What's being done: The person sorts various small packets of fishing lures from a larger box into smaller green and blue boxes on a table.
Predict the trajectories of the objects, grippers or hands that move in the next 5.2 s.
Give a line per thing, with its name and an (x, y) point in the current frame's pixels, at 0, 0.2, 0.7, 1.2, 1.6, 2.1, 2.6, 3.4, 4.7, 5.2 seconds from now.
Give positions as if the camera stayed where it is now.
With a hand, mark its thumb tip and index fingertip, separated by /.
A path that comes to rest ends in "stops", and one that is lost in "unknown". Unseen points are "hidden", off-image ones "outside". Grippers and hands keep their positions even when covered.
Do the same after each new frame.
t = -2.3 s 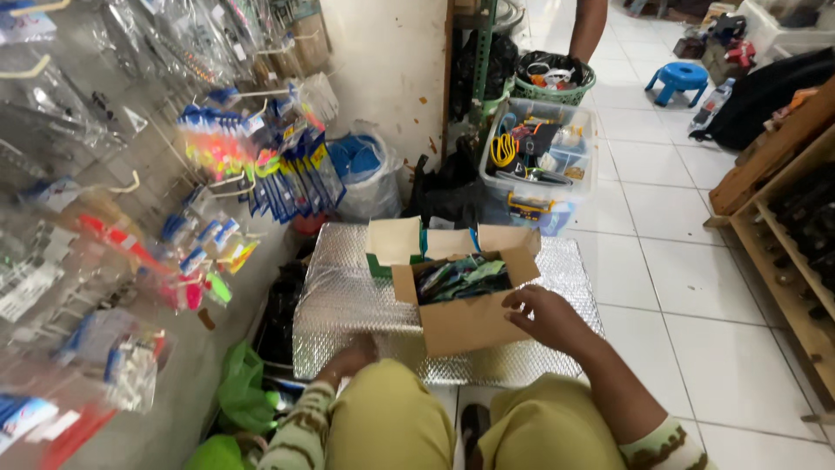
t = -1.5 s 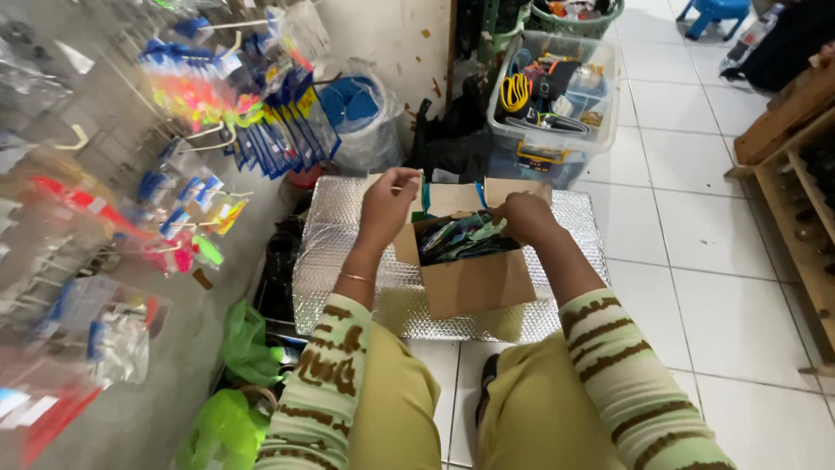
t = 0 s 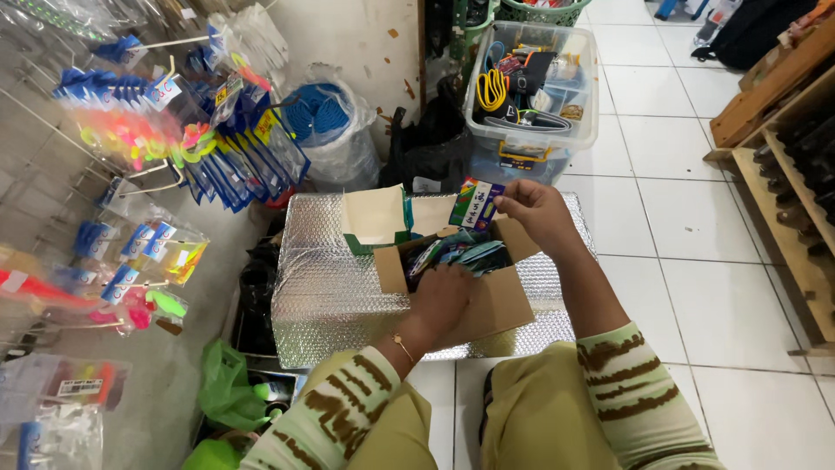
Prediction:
purple and green hook packet: (476, 205) (479, 199) (517, 186) (539, 192) (535, 203) (539, 205) (539, 205) (497, 214) hidden hidden
left hand: (472, 305)/(464, 289) (465, 298)/(459, 288) (455, 300)/(456, 296) (474, 307)/(468, 289) (474, 307)/(471, 293) (470, 309)/(473, 295) (470, 306)/(469, 296) (446, 278)/(447, 268) (452, 281)/(452, 270) (452, 280)/(454, 269)
right hand: (495, 209)/(499, 206) (499, 205)/(504, 203) (535, 194)/(541, 186) (554, 199)/(558, 191) (545, 208)/(548, 205) (540, 214)/(546, 214) (532, 212)/(553, 208) (504, 209)/(499, 202) (481, 242)/(490, 234) (485, 237)/(490, 236)

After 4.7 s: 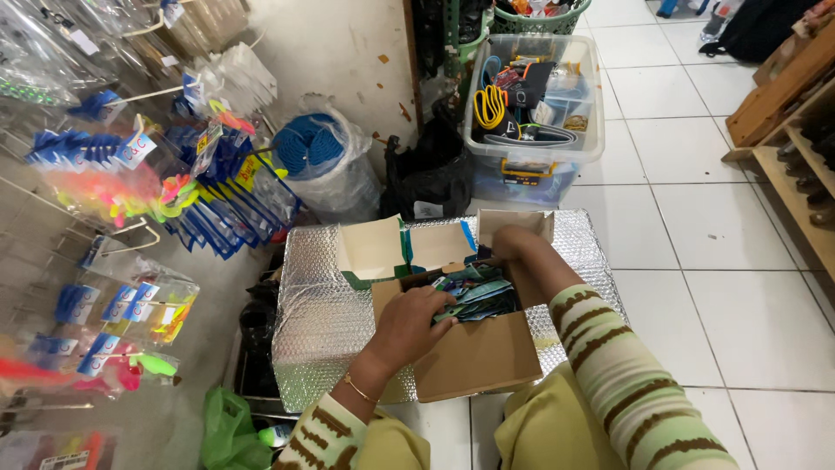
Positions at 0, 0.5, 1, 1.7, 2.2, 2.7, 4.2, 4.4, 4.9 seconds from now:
left hand: (454, 325)/(453, 312) (453, 324)/(455, 311) (456, 323)/(457, 309) (497, 263)/(488, 241) (489, 263)/(480, 242) (480, 251)/(476, 235) (453, 260)/(451, 243) (448, 268)/(445, 249) (445, 281)/(440, 259)
right hand: (487, 271)/(496, 261) (490, 268)/(496, 264) (492, 233)/(487, 228) (482, 234)/(478, 228) (488, 243)/(482, 234) (484, 244)/(478, 237) (460, 238)/(480, 252) (469, 228)/(489, 251) (490, 243)/(490, 237)

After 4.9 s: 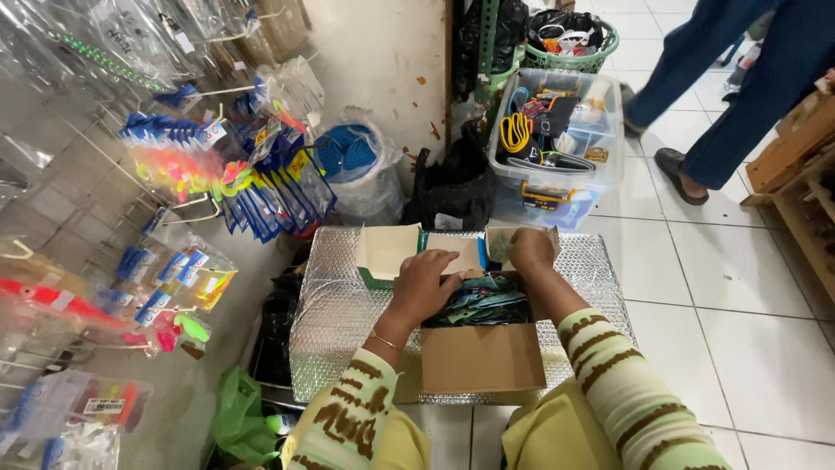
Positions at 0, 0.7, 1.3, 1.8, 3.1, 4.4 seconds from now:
left hand: (464, 279)/(460, 259) (463, 278)/(458, 259) (461, 280)/(459, 260) (461, 290)/(460, 265) (467, 310)/(465, 284) (462, 281)/(459, 280)
right hand: (507, 253)/(508, 247) (516, 250)/(516, 252) (497, 251)/(499, 252) (505, 258)/(503, 251) (515, 291)/(510, 287) (493, 278)/(493, 273)

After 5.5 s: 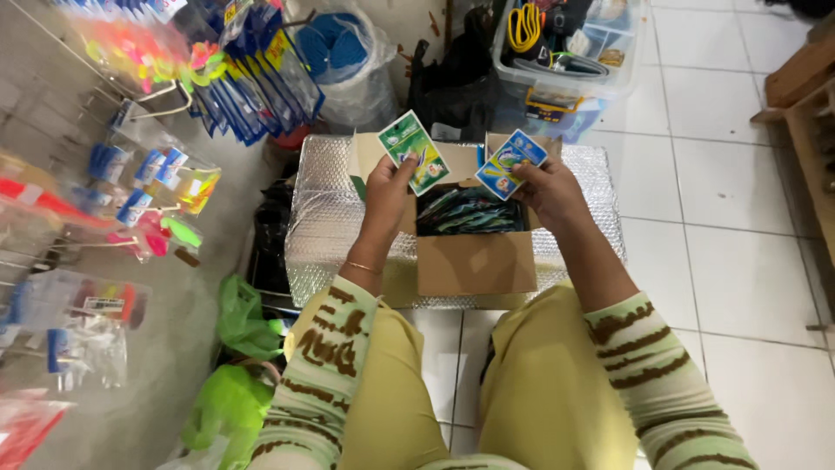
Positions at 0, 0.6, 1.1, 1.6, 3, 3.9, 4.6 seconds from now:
blue hook packet: (511, 164) (503, 167) (451, 148) hidden hidden hidden hidden
green hook packet: (414, 153) (408, 151) (395, 141) (387, 130) stops
left hand: (415, 160)/(416, 159) (411, 156)/(410, 158) (396, 148)/(397, 150) (383, 141)/(389, 142) (381, 135)/(387, 138) (383, 135)/(387, 138) (384, 142)/(387, 143)
right hand: (511, 173)/(517, 162) (511, 166)/(517, 148) (459, 140)/(455, 128) (432, 161)/(430, 158) (424, 154)/(421, 147) (428, 160)/(419, 151) (424, 132)/(421, 126)

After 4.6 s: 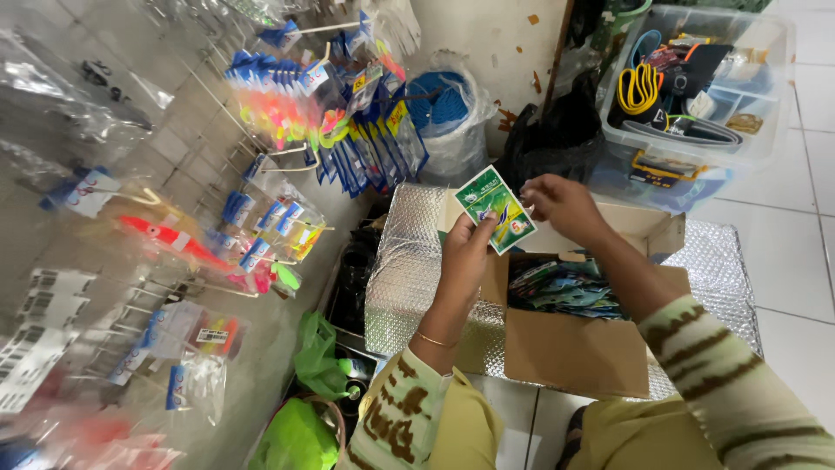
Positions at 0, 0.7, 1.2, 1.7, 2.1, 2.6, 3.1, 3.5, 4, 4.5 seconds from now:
green hook packet: (496, 209) (502, 191) (456, 221) (448, 226) stops
stack of purple hook packets: hidden hidden hidden hidden hidden hidden hidden hidden (546, 284) (558, 296)
left hand: (494, 223)/(495, 221) (489, 256)/(490, 251) (559, 307)/(569, 300) (565, 310)/(574, 303) (562, 308)/(574, 302) (546, 293)/(551, 287) (535, 282)/(539, 269) (535, 282)/(535, 269) (527, 275)/(524, 260) (526, 254)/(576, 296)
right hand: (531, 208)/(527, 200) (511, 201)/(512, 193) (464, 213)/(468, 220) (455, 218)/(455, 225) (445, 225)/(455, 231) (465, 225)/(455, 218) (574, 275)/(562, 255) (554, 294)/(540, 282) (573, 285)/(568, 275) (593, 296)/(583, 287)

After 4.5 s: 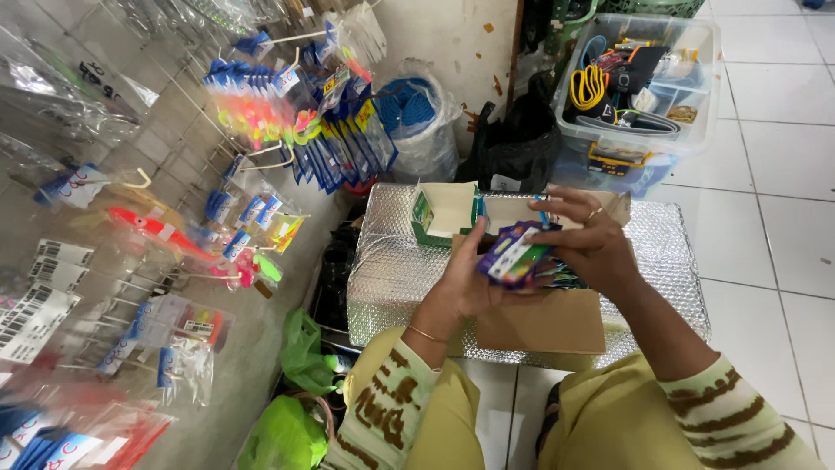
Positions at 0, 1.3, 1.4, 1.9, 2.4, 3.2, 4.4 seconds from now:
stack of purple hook packets: (513, 255) (505, 256) (499, 254) (481, 245) (479, 244) (489, 244) (482, 240)
purple and green hook packet: hidden (538, 260) (543, 260) (545, 237) (541, 249) (551, 262) (557, 209)
left hand: (483, 220)/(530, 256) (526, 267)/(519, 261) (523, 266)/(516, 259) (517, 255)/(511, 241) (512, 251)/(504, 242) (525, 255)/(511, 255) (510, 246)/(508, 246)
right hand: (541, 251)/(531, 243) (544, 274)/(543, 230) (549, 265)/(548, 234) (558, 251)/(574, 234) (566, 252)/(562, 232) (557, 254)/(548, 219) (564, 206)/(559, 199)

